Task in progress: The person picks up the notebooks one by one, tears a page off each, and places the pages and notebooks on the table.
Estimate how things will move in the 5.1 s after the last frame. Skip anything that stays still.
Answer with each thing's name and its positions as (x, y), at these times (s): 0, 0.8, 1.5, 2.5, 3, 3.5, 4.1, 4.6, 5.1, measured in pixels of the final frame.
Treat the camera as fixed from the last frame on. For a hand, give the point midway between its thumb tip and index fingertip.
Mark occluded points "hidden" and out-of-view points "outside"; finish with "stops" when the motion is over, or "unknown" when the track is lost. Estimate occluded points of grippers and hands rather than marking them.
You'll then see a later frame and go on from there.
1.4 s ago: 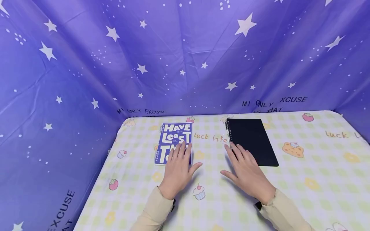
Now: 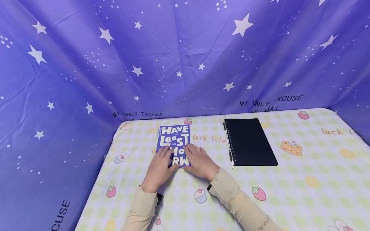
purple spiral notebook with white lettering: (173, 146) (173, 146) (173, 146) (173, 146) (171, 146) (170, 145) (170, 145) (166, 145) (165, 145)
left hand: (181, 157) (181, 162) (180, 160) (179, 159) (176, 153) (168, 145) (164, 143) (151, 140) (138, 140)
right hand: (189, 158) (189, 159) (192, 151) (188, 151) (177, 147) (166, 148) (161, 151) (154, 154) (153, 159)

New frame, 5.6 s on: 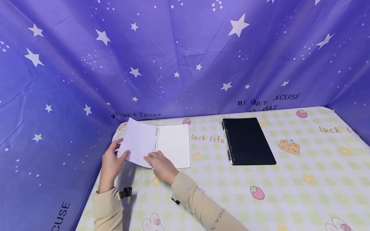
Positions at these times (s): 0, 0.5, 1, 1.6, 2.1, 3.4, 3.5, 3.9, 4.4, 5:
left hand: (129, 145) (126, 153) (128, 157) (130, 156) (154, 140) (162, 143) stops
right hand: (153, 163) (155, 168) (156, 169) (153, 169) (165, 153) (183, 131) (183, 131) (184, 131) (183, 131) (184, 127)

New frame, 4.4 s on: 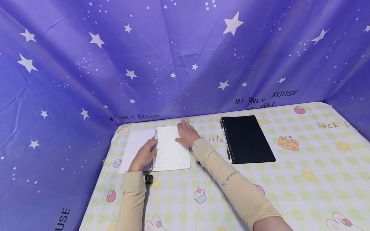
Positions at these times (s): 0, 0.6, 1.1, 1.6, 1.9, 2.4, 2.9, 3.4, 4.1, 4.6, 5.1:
white lined notebook page: (173, 148) (172, 147) (172, 147) (171, 149) (170, 149) (169, 150) (168, 152) (164, 160) (164, 177) (159, 195) (161, 203)
right hand: (182, 131) (182, 127) (181, 132) (176, 139) (175, 144) (173, 149) (173, 157) (170, 175) (171, 196) (167, 221) (168, 230)

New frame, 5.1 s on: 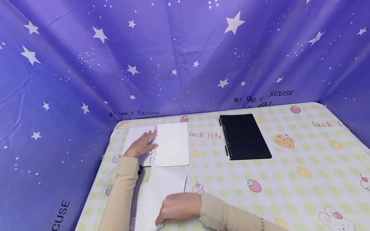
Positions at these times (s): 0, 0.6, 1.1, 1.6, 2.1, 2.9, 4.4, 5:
white lined notebook page: (161, 197) (164, 200) (163, 193) (161, 180) (165, 166) (170, 183) (174, 201) (174, 201)
right hand: (168, 224) outside (160, 208) (168, 172) (178, 153) (183, 152) (193, 174) (194, 173)

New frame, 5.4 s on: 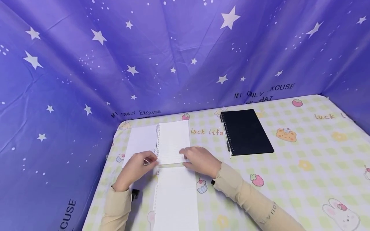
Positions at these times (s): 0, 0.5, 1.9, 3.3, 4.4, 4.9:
left hand: (162, 163) (141, 146) (129, 152) (128, 150) (131, 140) (135, 138)
right hand: (186, 160) (166, 156) (156, 160) (155, 158) (143, 156) (147, 152)

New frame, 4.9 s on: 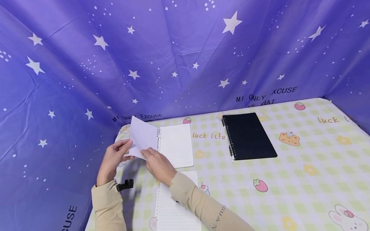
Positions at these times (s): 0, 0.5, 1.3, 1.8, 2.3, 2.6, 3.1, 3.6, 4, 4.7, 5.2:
purple spiral notebook with white lettering: (163, 145) (166, 145) (171, 146) (173, 146) (174, 146) (173, 145) (173, 144) (174, 145) stops
left hand: (136, 142) (141, 137) (155, 139) (162, 141) (168, 144) (170, 147) (173, 149) (175, 153) (177, 155) stops
right hand: (149, 156) (151, 154) (156, 147) (162, 146) (171, 144) (176, 143) (183, 143) (190, 150) (193, 153) (196, 158) (198, 154)

